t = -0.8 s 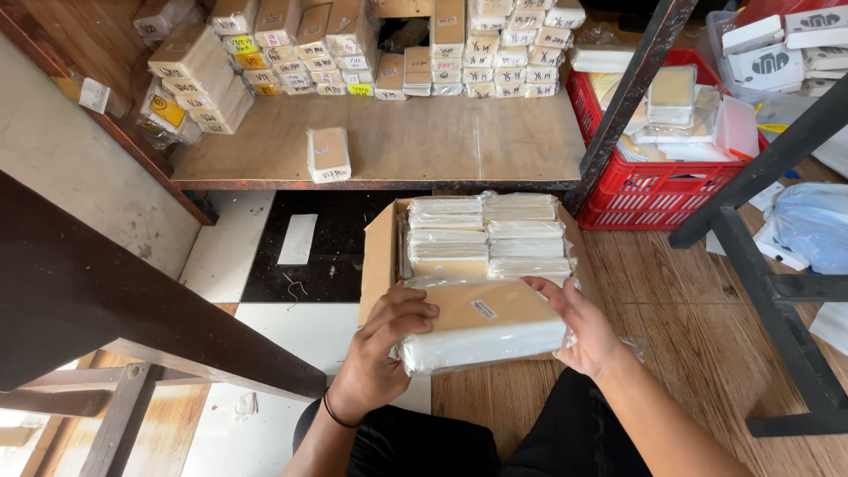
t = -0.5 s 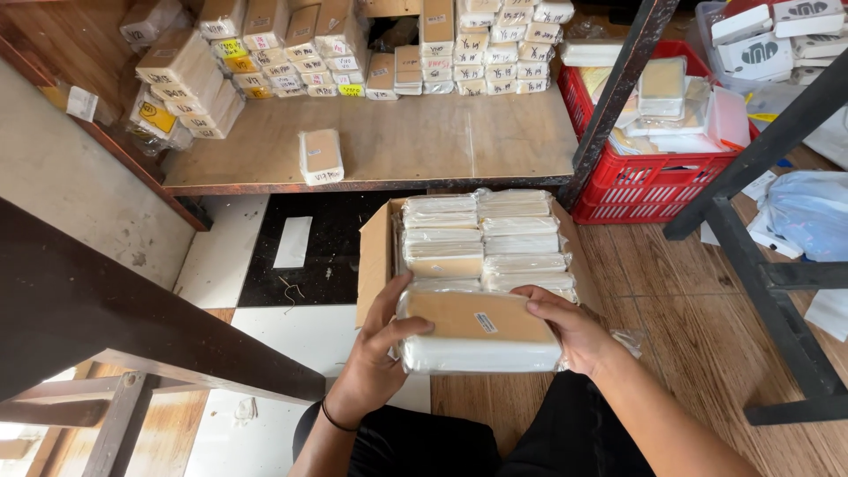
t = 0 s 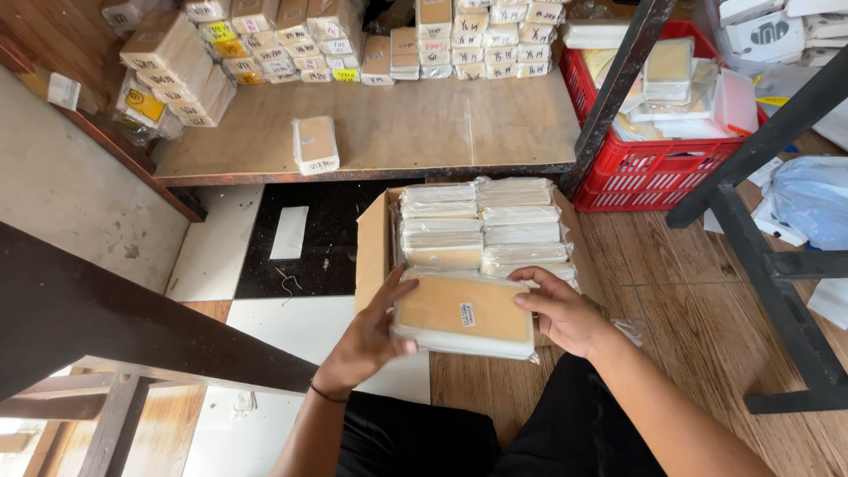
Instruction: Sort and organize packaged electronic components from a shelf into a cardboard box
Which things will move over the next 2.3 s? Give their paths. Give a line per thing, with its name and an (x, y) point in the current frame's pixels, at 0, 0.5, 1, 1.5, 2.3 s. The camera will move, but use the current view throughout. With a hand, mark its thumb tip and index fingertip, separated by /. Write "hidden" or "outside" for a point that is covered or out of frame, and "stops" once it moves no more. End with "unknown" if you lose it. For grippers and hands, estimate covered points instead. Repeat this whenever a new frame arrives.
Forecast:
plastic-wrapped white pack with tan face and barcode sticker: (464, 315) (442, 264) (436, 247) (439, 255) (439, 265)
left hand: (417, 344)/(419, 286) (409, 282)/(407, 237) (400, 265)/(406, 240) (409, 270)/(408, 253) (413, 278)/(410, 263)
right hand: (520, 304)/(512, 282) (488, 271)/(484, 230) (472, 257)/(466, 237) (474, 261)/(466, 248) (474, 269)/(472, 261)

